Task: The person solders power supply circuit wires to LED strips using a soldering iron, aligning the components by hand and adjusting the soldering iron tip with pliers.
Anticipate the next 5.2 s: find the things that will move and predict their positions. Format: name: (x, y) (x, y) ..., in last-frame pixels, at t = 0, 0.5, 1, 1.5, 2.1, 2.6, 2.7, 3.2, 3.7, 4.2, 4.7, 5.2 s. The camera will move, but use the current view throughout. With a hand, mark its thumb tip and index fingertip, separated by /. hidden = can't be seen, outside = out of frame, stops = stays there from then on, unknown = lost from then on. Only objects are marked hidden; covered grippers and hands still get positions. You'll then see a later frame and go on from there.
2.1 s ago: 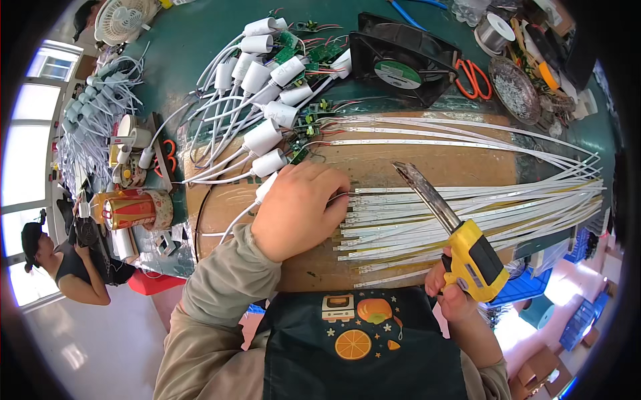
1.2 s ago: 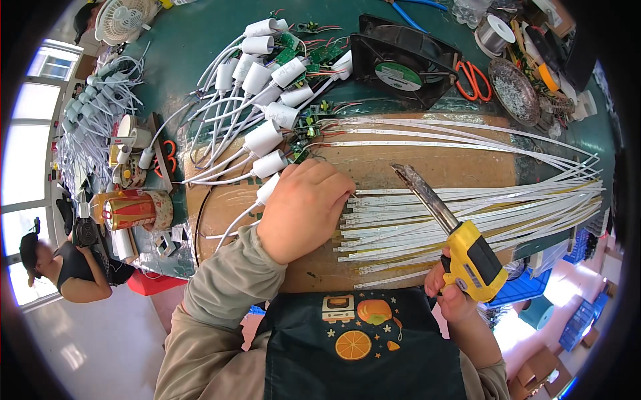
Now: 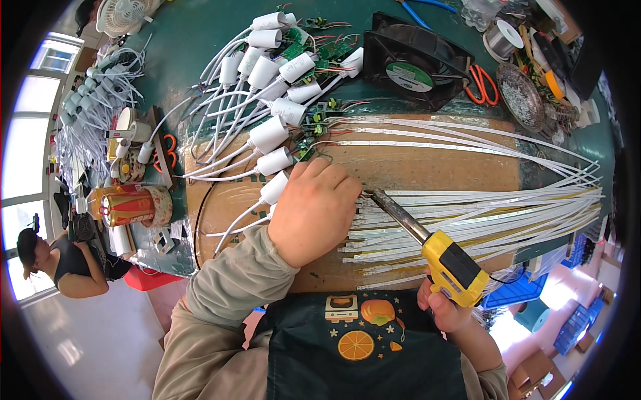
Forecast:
right hand: (423, 302)/(426, 265) (424, 299)/(426, 274) (428, 302)/(430, 263) (427, 305)/(430, 264) (428, 301)/(430, 263) (429, 299)/(431, 262) (429, 299)/(431, 262) (427, 300)/(429, 274) (426, 300)/(428, 269) (429, 296)/(428, 291) stops

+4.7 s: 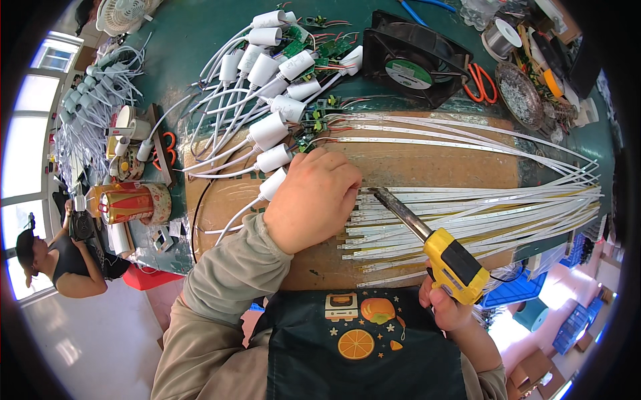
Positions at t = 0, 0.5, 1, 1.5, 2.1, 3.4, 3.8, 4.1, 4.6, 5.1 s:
yellow soldering gun: (446, 254) (445, 254) (446, 253) (445, 253) (447, 255) (469, 245) stops
white end cap with cable and driver board: hidden hidden hidden hidden (271, 208) hidden (271, 208) (270, 208) (326, 198) (310, 179)
thin white LED strip: (476, 188) (476, 188) (476, 188) (476, 188) (476, 188) (476, 188) (476, 188) (476, 188) (478, 189) (483, 158)
right hand: (428, 293)/(427, 287) (427, 292)/(426, 283) (428, 291)/(425, 282) (427, 291)/(425, 285) (426, 295)/(426, 279) (451, 291)/(447, 238) stops

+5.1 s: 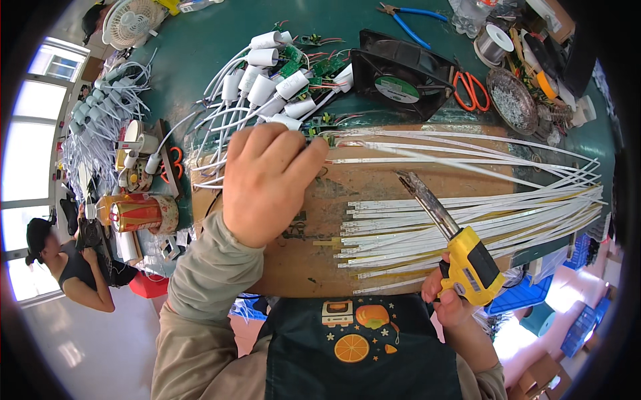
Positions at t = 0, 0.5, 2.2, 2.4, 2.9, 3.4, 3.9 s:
yellow soldering gun: (467, 255) (467, 256) (466, 254) (469, 255) (466, 254) (461, 255) (440, 273)
white end cap with cable and driver board: (304, 192) (280, 169) stops
white end cap with cable and driver board: (285, 122) hidden (86, 243) hidden hidden hidden hidden
left hand: (304, 168)/(322, 145) (319, 128)/(330, 110) (52, 284)/(39, 273) (294, 230)/(297, 217) (332, 204)/(335, 196) (338, 203)/(335, 197) (338, 204)/(334, 199)
right hand: (445, 298)/(443, 250) (445, 298)/(443, 251) (444, 296)/(443, 249) (445, 295)/(446, 250) (444, 296)/(443, 250) (437, 298)/(437, 251) (412, 315)/(420, 280)

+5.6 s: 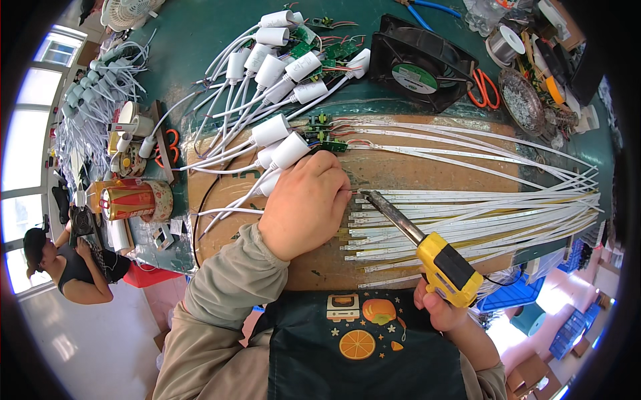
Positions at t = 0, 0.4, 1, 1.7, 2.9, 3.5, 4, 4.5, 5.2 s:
yellow soldering gun: (439, 259) (447, 257) (442, 257) (441, 257) (440, 255) (443, 254) (440, 252) (451, 255) (453, 255)
right hand: (418, 300)/(420, 270) (427, 296)/(426, 296) (421, 300)/(425, 262) (422, 297)/(425, 261) (420, 297)/(422, 266) (422, 298)/(423, 260) (421, 295)/(423, 263) (435, 297)/(430, 260) (436, 293)/(433, 260)

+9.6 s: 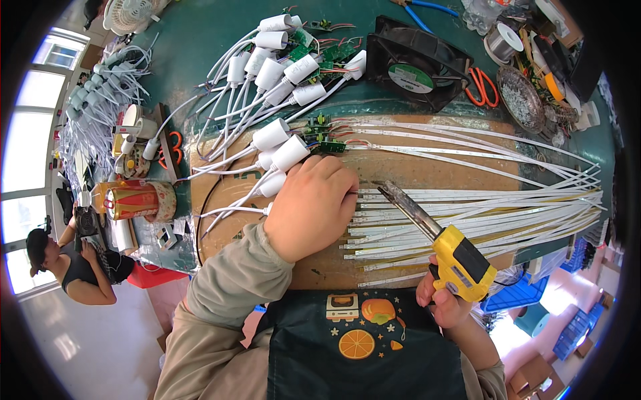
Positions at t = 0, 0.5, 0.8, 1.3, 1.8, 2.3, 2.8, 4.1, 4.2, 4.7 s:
yellow soldering gun: (455, 252) (464, 251) (471, 247) (470, 252) (477, 258) (472, 252) (472, 254) (473, 251) (473, 251) (459, 256)
white end cap with cable and driver board: (268, 209) (280, 189) (282, 171) (283, 176) stops
white end cap with cable and driver board: (301, 69) (301, 69) (301, 69) (301, 69) (301, 69) (301, 69) (292, 66) (275, 202) stops
thin white LED strip: (476, 192) (471, 186) (471, 180) (480, 183) stops
left hand: (349, 195)/(348, 189) (334, 213)/(341, 199) (344, 196)/(348, 178) (369, 283)/(364, 205) (367, 303)/(376, 223) (287, 85)/(281, 64) (279, 84)/(300, 59) (352, 204)/(353, 197) stops
right hand: (436, 295)/(430, 253) (446, 293)/(438, 252) (452, 290)/(445, 247) (448, 294)/(444, 249) (452, 298)/(450, 251) (451, 293)/(449, 246) (449, 294)/(446, 247) (449, 293)/(445, 244) (449, 292)/(444, 244) (437, 301)/(435, 268)

